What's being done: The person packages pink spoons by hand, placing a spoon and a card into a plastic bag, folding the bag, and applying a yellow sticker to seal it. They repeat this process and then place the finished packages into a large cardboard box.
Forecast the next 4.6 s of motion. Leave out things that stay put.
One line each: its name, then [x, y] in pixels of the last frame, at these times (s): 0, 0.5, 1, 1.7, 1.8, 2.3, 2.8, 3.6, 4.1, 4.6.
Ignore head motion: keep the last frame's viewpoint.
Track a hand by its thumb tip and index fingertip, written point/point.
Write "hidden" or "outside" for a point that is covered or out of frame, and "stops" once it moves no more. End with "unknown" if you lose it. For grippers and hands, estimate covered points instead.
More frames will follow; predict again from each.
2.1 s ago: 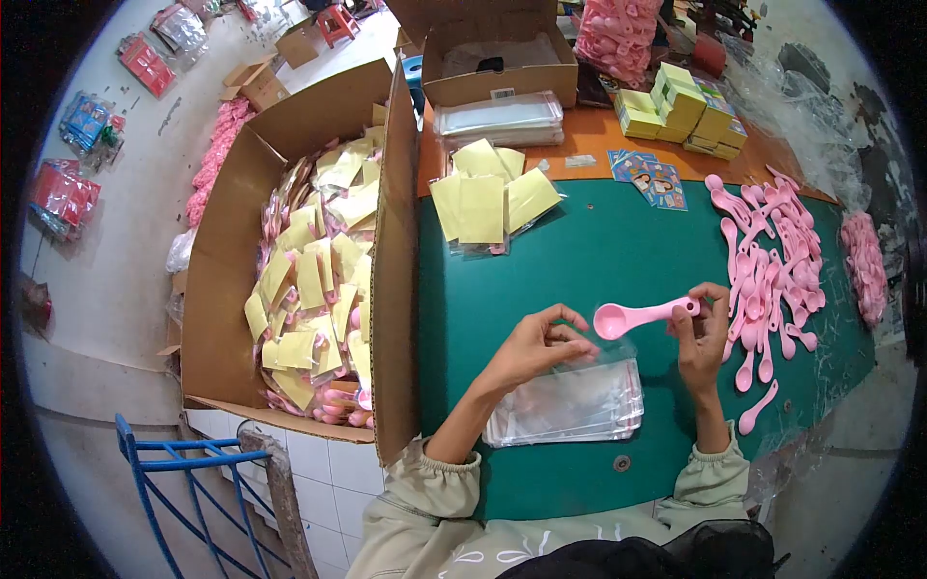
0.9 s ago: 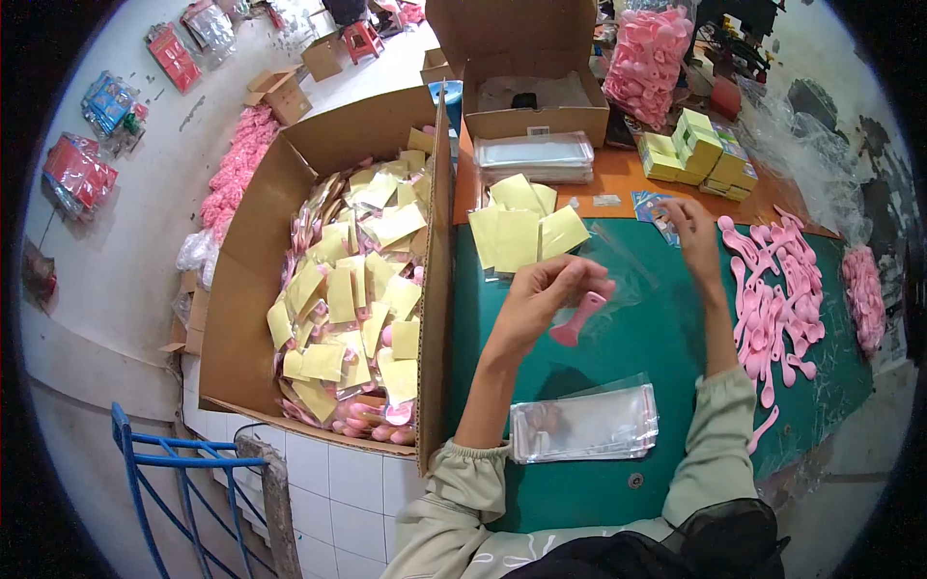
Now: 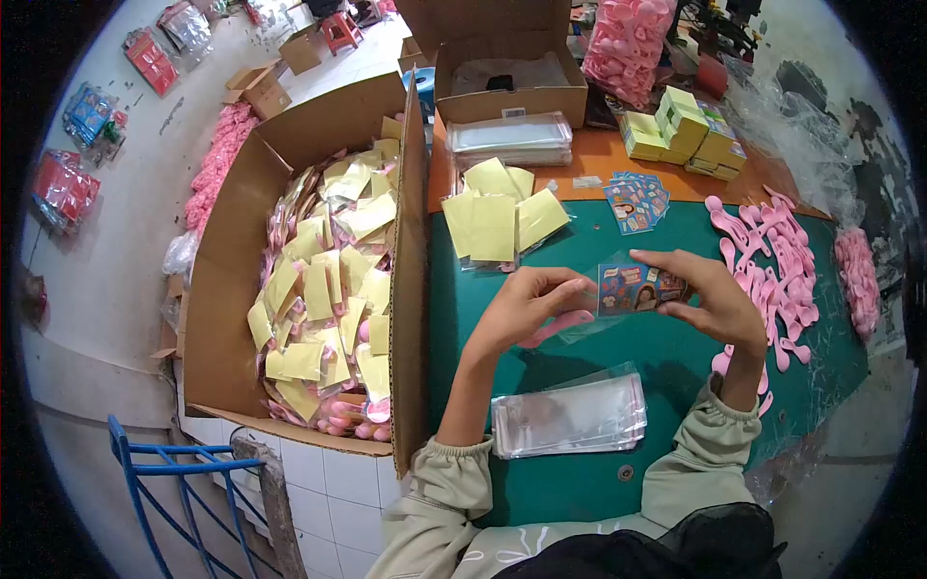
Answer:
pink plastic spoon: [555, 327] [563, 343] [566, 342] [592, 320] [596, 302] [614, 269] [597, 285] [575, 304] [595, 293] [586, 291]
clear plastic bag: [587, 307] [591, 323] [594, 323] [593, 308] [601, 290] [614, 260] [567, 273] [565, 287] [584, 289] [575, 276]
blue printed card with yellow back: [639, 287] [630, 314] [616, 316] [591, 300] [599, 281] [607, 249] [571, 255] [568, 268] [580, 262] [573, 255]
left hand: [583, 282]/[592, 290] [593, 305]/[596, 303] [595, 301]/[601, 294] [589, 320]/[572, 268] [571, 313]/[565, 258] [562, 271]/[546, 233] [549, 306]/[539, 272] [552, 310]/[563, 262] [571, 307]/[582, 312] [557, 306]/[568, 302]
right hand: [664, 312]/[639, 254] [664, 325]/[628, 289] [641, 314]/[646, 289] [625, 299]/[638, 287] [637, 285]/[652, 280] [638, 267]/[643, 252] [562, 338]/[567, 318] [594, 370]/[599, 354] [676, 319]/[685, 269] [607, 315]/[614, 295]

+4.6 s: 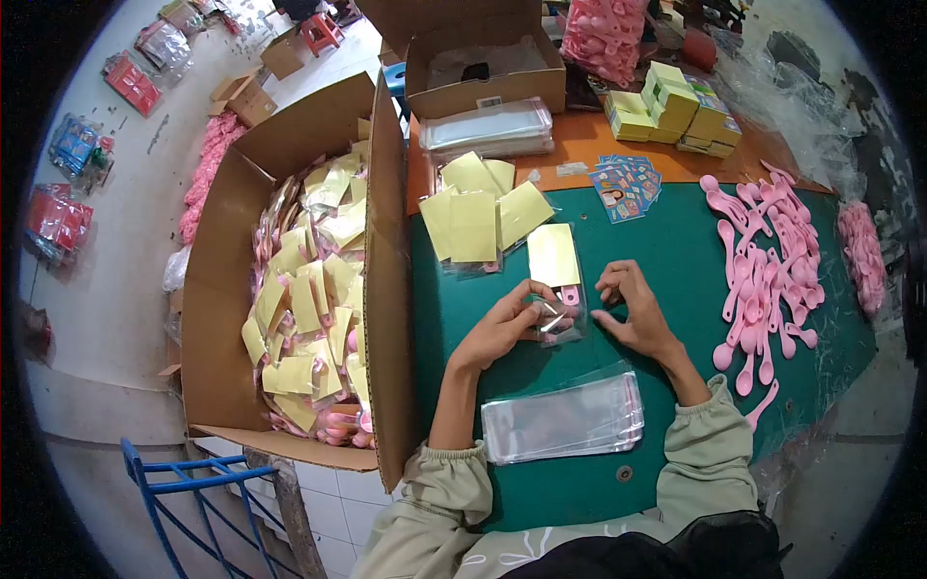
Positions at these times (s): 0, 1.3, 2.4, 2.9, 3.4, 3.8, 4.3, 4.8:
pink plastic spoon: [569, 292] [580, 292] [580, 294] [514, 230] stops
clear plastic bag: [555, 278] [557, 266] [561, 263] [486, 207] stops
blue printed card with yellow back: [553, 255] [554, 258] [559, 255] [481, 200] stops
pink plastic spoon: hidden hidden hidden hidden [689, 236] [649, 293] [628, 286] [625, 294]
clear plastic bag: hidden hidden hidden hidden [573, 395] [576, 337] [567, 346] [574, 346]
small bunch of pink spoons: hidden hidden hidden hidden [705, 227] [687, 252] stops
left hand: [542, 306]/[554, 302] [551, 308]/[545, 305] [549, 306]/[548, 265] [572, 357]/[562, 331] [597, 381]/[594, 363] [589, 326]/[587, 317] [582, 310]/[582, 308] [585, 317]/[586, 297]
right hand: [597, 313]/[603, 292] [593, 288]/[596, 292] [600, 275]/[588, 258] [681, 204]/[688, 180] [705, 229]/[706, 227] [667, 318]/[646, 287] [647, 300]/[630, 274] [648, 305]/[627, 284]

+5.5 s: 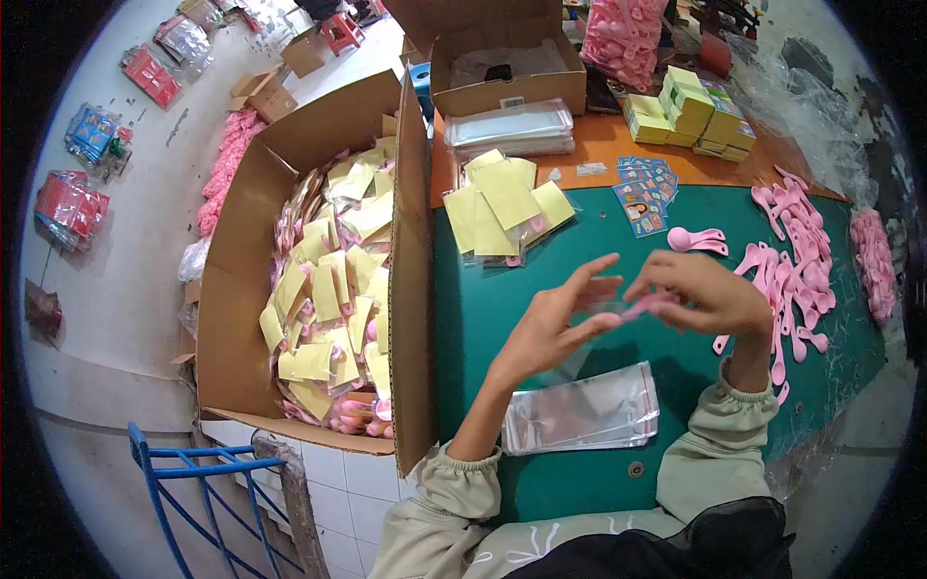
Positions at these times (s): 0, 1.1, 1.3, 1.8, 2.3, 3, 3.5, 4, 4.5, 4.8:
pink plastic spoon: [637, 307] [551, 308] [550, 307] [548, 309] [545, 312] [551, 328] [558, 331] stops
clear plastic bag: [587, 336] [572, 279] [577, 274] [575, 273] [567, 288] [572, 308] [579, 313] stops
blue printed card with yellow back: [646, 216] [645, 211] [644, 210] [653, 210] [632, 253] [630, 281] [628, 296] stops
left hand: [615, 314]/[616, 265] [553, 249]/[579, 258] [553, 249]/[575, 255] [554, 256]/[572, 256] [563, 271]/[575, 274] [578, 289]/[583, 296] [580, 300]/[584, 309] [580, 297]/[589, 300] [581, 288]/[594, 295] [580, 286]/[591, 292]
right hand: [653, 309]/[637, 298] [618, 224]/[607, 213] [640, 226]/[659, 198] [648, 232]/[660, 213] [652, 280]/[624, 225] [657, 294]/[627, 262] [655, 307]/[628, 284] [653, 280]/[641, 279] stops

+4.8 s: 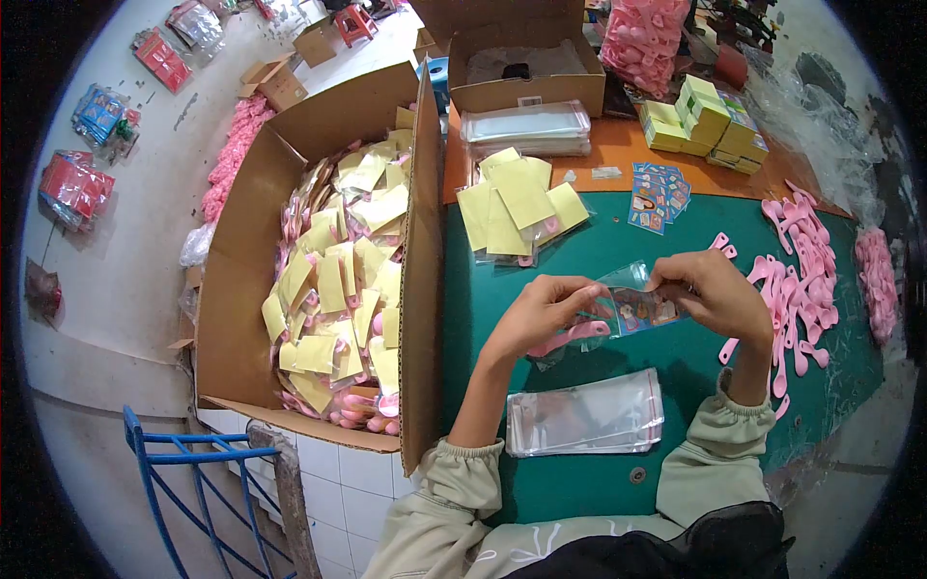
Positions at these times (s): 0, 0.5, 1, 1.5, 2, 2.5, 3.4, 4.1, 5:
pink plastic spoon: [569, 337] [572, 349] [595, 341] [622, 306] [625, 294] [627, 286] [625, 288] [604, 305] [624, 296]
clear plastic bag: [597, 313] [595, 333] [606, 323] [630, 289] [612, 271] [613, 267] [613, 269] [599, 279] [609, 285]
blue printed card with yellow back: [645, 308] [624, 315] [612, 309] [615, 281] [606, 247] [609, 246] [608, 247] [602, 261] [606, 256]
left hand: [595, 290]/[604, 296] [608, 311]/[614, 287] [598, 319]/[599, 270] [591, 309]/[583, 236] [588, 302]/[570, 266] [573, 298]/[564, 264] [581, 295]/[584, 278] [582, 305]/[584, 269] [594, 306]/[595, 299]
right hand: [669, 295]/[661, 286] [620, 322]/[628, 288] [631, 305]/[646, 294] [651, 283]/[664, 278] [616, 313]/[614, 287] [613, 341]/[613, 331] [609, 342]/[614, 332] [641, 350]/[648, 336] [631, 314]/[640, 303]

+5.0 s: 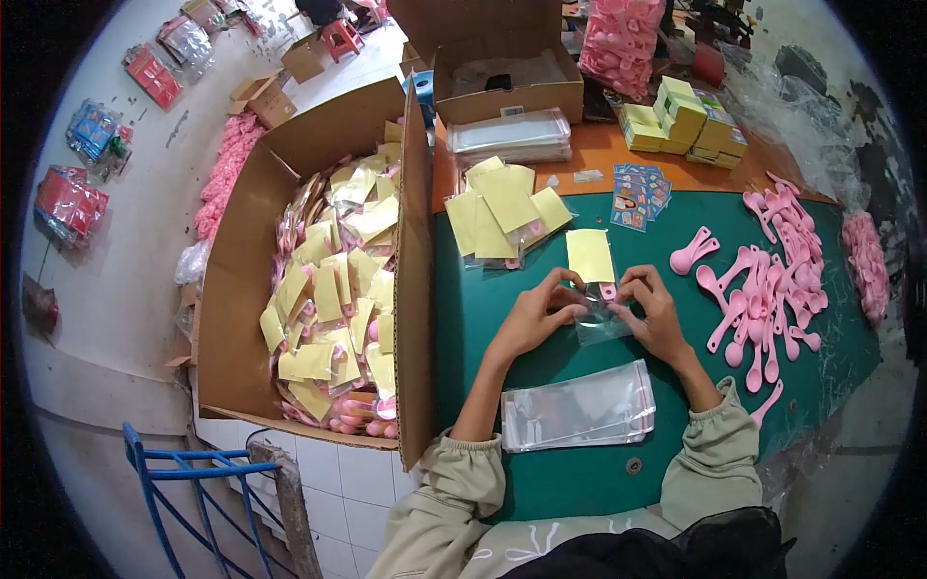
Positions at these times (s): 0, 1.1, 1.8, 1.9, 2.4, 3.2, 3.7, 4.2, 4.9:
pink plastic spoon: [607, 289] [605, 296] [568, 285] [563, 283] [536, 275] [536, 275] [536, 275] hidden hidden
clear plastic bag: [594, 282] [589, 269] [562, 236] [568, 247] [564, 240] stops
blue printed card with yellow back: [589, 255] [588, 261] [562, 232] stops
pink plastic spoon: hidden hidden hidden hidden hidden [717, 229] [662, 252] [649, 296] [625, 347]
clear plastic bag: hidden hidden hidden hidden hidden [595, 388] [585, 347] [578, 331] [580, 329]
pile of pink plastic spoons: [768, 282] [768, 282] [773, 286] [777, 280] [745, 253] [784, 262] stops
small bunch of pink spoons: [692, 252] [692, 252] [692, 252] [692, 252] [656, 214] hidden hidden hidden hidden
left hand: [580, 302]/[581, 296] [581, 297]/[573, 272] [531, 246]/[516, 220] [534, 249]/[519, 223] [598, 310]/[600, 291] [622, 373]/[620, 354] [611, 312]/[608, 300] [599, 301]/[594, 285] [602, 304]/[598, 282]
right hand: [616, 308]/[624, 297] [615, 296]/[612, 271] [727, 398]/[773, 347] [727, 362]/[765, 314] [763, 250]/[765, 228] [720, 235]/[718, 220] [675, 269]/[666, 253] [667, 300]/[663, 294] [633, 358]/[631, 336]

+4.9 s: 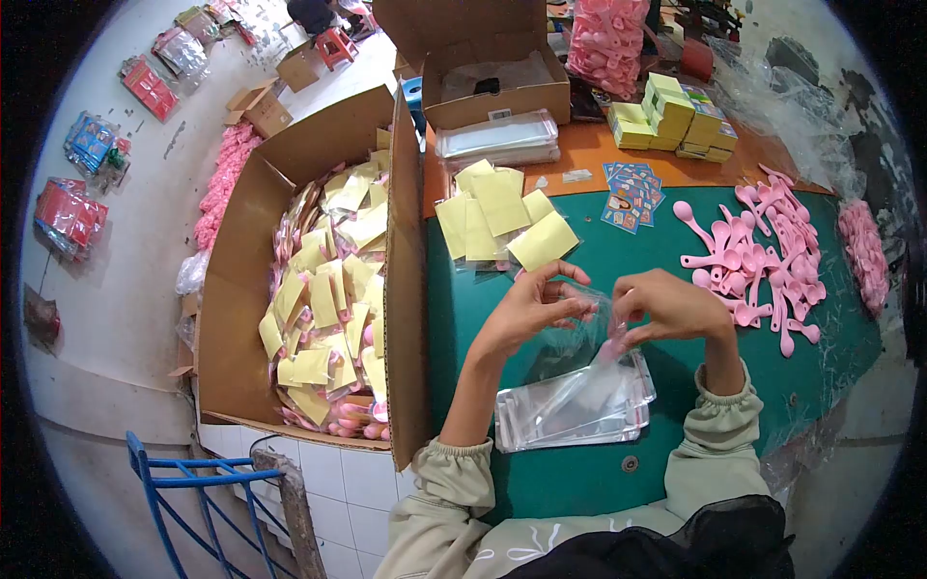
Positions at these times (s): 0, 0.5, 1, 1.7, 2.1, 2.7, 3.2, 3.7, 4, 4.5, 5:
pink plastic spoon: [614, 345] [643, 261] [630, 272] [623, 288] [627, 256] [544, 288] [549, 289] [551, 287] [551, 286] [561, 290] [591, 289]
clear plastic bag: [568, 327] [572, 323] [565, 321] [581, 311] [594, 284] [557, 270] [564, 271] [567, 266] [567, 267] [568, 272] [584, 308]
blue printed card with yellow back: hidden hidden hidden [624, 212] [624, 212] [628, 207] [637, 219] [638, 219] [640, 212] [626, 247] [591, 307]
clear plastic bag: [582, 384] [602, 328] [559, 339] stops
left hand: [588, 302]/[585, 281] [580, 302]/[576, 278] [585, 301]/[582, 269] [599, 304]/[600, 265] [592, 263]/[610, 272] [540, 233]/[561, 239] [542, 235]/[565, 243] [546, 235]/[564, 244] [545, 236]/[562, 245] [567, 252]/[577, 257] [601, 286]/[593, 254]
right hand: [622, 355]/[620, 333] [675, 264]/[661, 241] [654, 263]/[653, 254] [647, 273]/[642, 252] [652, 235]/[657, 209] [635, 215]/[641, 190] [634, 238]/[645, 209] [637, 238]/[647, 214] [635, 231]/[650, 200] [655, 250]/[626, 212] [606, 306]/[601, 275]

